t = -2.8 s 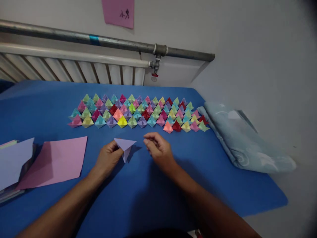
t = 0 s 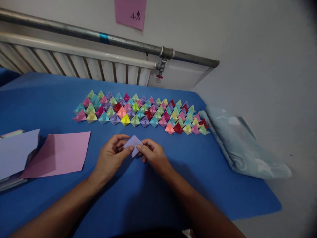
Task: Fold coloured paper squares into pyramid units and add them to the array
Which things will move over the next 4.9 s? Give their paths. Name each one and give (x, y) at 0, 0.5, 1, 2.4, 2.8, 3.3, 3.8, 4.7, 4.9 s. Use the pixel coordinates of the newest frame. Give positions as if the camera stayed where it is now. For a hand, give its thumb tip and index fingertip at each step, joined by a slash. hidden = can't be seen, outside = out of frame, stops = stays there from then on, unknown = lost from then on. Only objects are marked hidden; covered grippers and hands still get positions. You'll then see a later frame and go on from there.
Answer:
small lavender folded origami paper: (134, 145) (131, 154) (133, 147) (130, 150) (128, 148) (130, 147) (129, 149) (136, 164) (137, 166)
left hand: (136, 147)/(129, 139) (132, 141)/(129, 149) (136, 143)/(133, 149) (133, 142)/(128, 148) (132, 139)/(124, 147) (135, 148)/(129, 147) (130, 143)/(125, 141) (136, 155)/(137, 150) (135, 153)/(137, 150)
right hand: (137, 144)/(138, 146) (132, 150)/(136, 156) (132, 152)/(135, 157) (128, 156)/(132, 161) (128, 156)/(132, 161) (128, 154)/(134, 160) (130, 156)/(133, 160) (136, 166)/(137, 160) (138, 169)/(138, 163)

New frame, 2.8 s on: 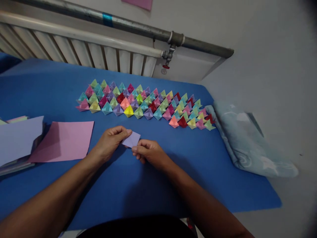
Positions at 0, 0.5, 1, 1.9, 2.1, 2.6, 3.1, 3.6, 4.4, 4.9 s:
small lavender folded origami paper: (132, 139) (133, 138) (133, 140) (139, 155) (140, 157) (143, 162) stops
left hand: (136, 130)/(128, 138) (138, 139)/(133, 138) (134, 134)/(129, 132) (140, 147)/(140, 142) (139, 144)/(140, 141) (141, 158)/(143, 157) (136, 164)/(141, 161) (139, 165)/(138, 162) (138, 164)/(144, 161) (140, 163)/(146, 159)
right hand: (131, 147)/(135, 152) (132, 145)/(137, 151) (133, 147)/(137, 151) (139, 157)/(140, 151) (141, 160)/(141, 155) (148, 160)/(143, 158) (146, 165)/(141, 162) (146, 164)/(143, 162) (148, 162)/(143, 161) (149, 161)/(146, 160)

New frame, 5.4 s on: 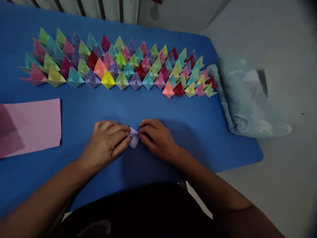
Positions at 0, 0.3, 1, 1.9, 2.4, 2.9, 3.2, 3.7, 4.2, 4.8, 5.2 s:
left hand: (130, 137)/(133, 135) (130, 132)/(130, 135) (130, 129)/(126, 135) (127, 144)/(135, 138) (125, 144)/(135, 138) (117, 149)/(129, 139) (116, 149)/(128, 140) (116, 148)/(126, 139) (114, 151)/(125, 142) (127, 132)/(135, 125) (124, 139)/(128, 137)
right hand: (139, 134)/(137, 135) (138, 132)/(138, 134) (137, 130)/(139, 134) (139, 130)/(139, 134) (142, 131)/(141, 130) (132, 132)/(130, 132) (131, 133)/(129, 133) (140, 132)/(143, 130) (140, 132)/(143, 131) (139, 131)/(144, 128) (142, 119)/(147, 120)

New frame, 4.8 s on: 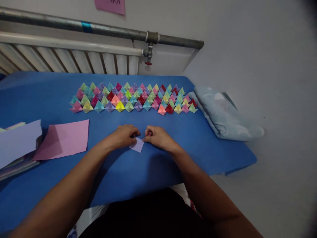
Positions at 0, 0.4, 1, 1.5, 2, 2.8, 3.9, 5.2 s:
small lavender folded origami paper: (137, 145) (136, 148) (137, 129) (138, 130) (139, 130) (136, 133) (136, 144) (136, 143)
left hand: (134, 140)/(140, 136) (132, 146)/(134, 144) (136, 130)/(131, 124) (137, 131)/(136, 131) (138, 132)/(133, 135) (132, 133)/(136, 131) (131, 145)/(135, 145) (135, 150)/(137, 142)
right hand: (143, 139)/(146, 137) (144, 129)/(148, 130) (137, 132)/(140, 130) (138, 133)/(138, 132) (138, 133)/(136, 131) (139, 135)/(138, 136) (140, 146)/(135, 142) (143, 143)/(139, 142)

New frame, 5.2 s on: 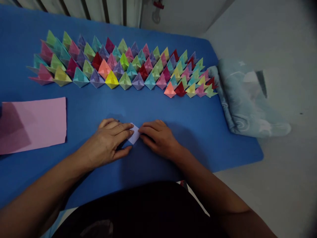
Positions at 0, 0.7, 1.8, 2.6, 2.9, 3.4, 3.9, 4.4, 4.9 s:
small lavender folded origami paper: (133, 134) (134, 132) (134, 129) (133, 127) (133, 128) (134, 128) (135, 129) (130, 129) (128, 129)
left hand: (131, 144)/(134, 134) (130, 139)/(137, 131) (131, 133)/(136, 125) (131, 126)/(133, 118) (130, 126)/(132, 119) (129, 130)/(135, 128) (131, 129)/(135, 129) (126, 129)/(129, 129) (123, 132)/(122, 132)
right hand: (142, 135)/(137, 132) (141, 136)/(137, 135) (140, 130)/(139, 132) (141, 127)/(139, 130) (140, 127)/(138, 130) (142, 128)/(143, 130) (147, 128)/(146, 129) (133, 128)/(134, 128) (133, 128)/(133, 128)

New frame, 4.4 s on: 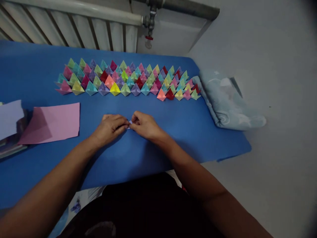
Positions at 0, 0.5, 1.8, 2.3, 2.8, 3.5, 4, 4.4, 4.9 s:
left hand: (127, 125)/(130, 125) (125, 127)/(123, 128) (126, 126)/(121, 128) (119, 128)/(120, 128) (121, 128)/(122, 129) (120, 130)/(123, 128) (122, 132)/(127, 130) (121, 135)/(128, 128) (123, 136)/(129, 129)

